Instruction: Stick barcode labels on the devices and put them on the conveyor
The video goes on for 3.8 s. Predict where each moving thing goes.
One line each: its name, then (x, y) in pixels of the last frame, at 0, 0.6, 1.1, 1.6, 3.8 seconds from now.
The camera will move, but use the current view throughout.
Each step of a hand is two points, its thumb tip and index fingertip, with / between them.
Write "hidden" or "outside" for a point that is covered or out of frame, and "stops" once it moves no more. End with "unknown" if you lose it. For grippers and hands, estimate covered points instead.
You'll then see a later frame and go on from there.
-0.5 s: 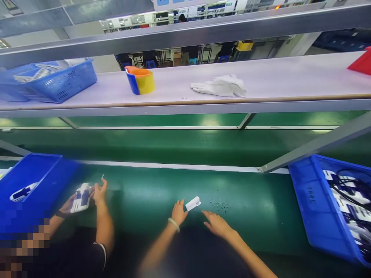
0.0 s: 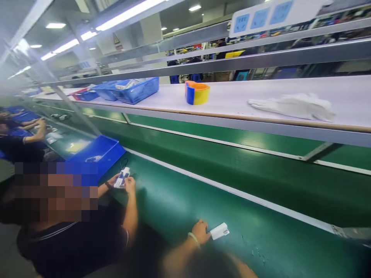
small white label strip: (219, 231) (223, 216) (239, 236) (246, 264) hidden
left hand: (210, 236)/(209, 230) (222, 235)/(223, 224) (231, 241)/(226, 231) (240, 246)/(239, 245) outside

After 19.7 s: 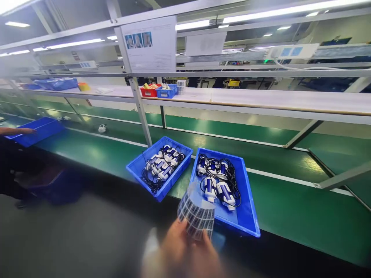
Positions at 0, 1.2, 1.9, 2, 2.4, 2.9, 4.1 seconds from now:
sheet of barcode labels: (196, 214) (86, 167) (164, 150) (181, 148) (219, 147) (226, 145) (220, 141)
right hand: (204, 232)/(189, 228) (117, 191)/(118, 191) (173, 172)/(174, 167) (184, 171)/(186, 165) (204, 167)/(202, 165) (209, 165)/(208, 165) (212, 166)/(208, 165)

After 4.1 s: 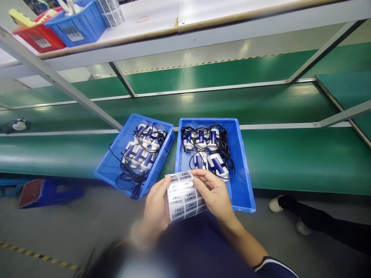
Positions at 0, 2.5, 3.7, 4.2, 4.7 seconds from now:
sheet of barcode labels: (184, 196) (146, 165) (138, 165) stops
blue and white corded device: (200, 164) (202, 166) (156, 177) (163, 185) (169, 191)
left hand: (172, 175)/(178, 175) (130, 156)/(130, 154) unknown
right hand: (192, 178)/(187, 174) (211, 175)/(210, 160) (172, 168)/(195, 138) (200, 177)/(198, 180) (173, 198)/(167, 195)

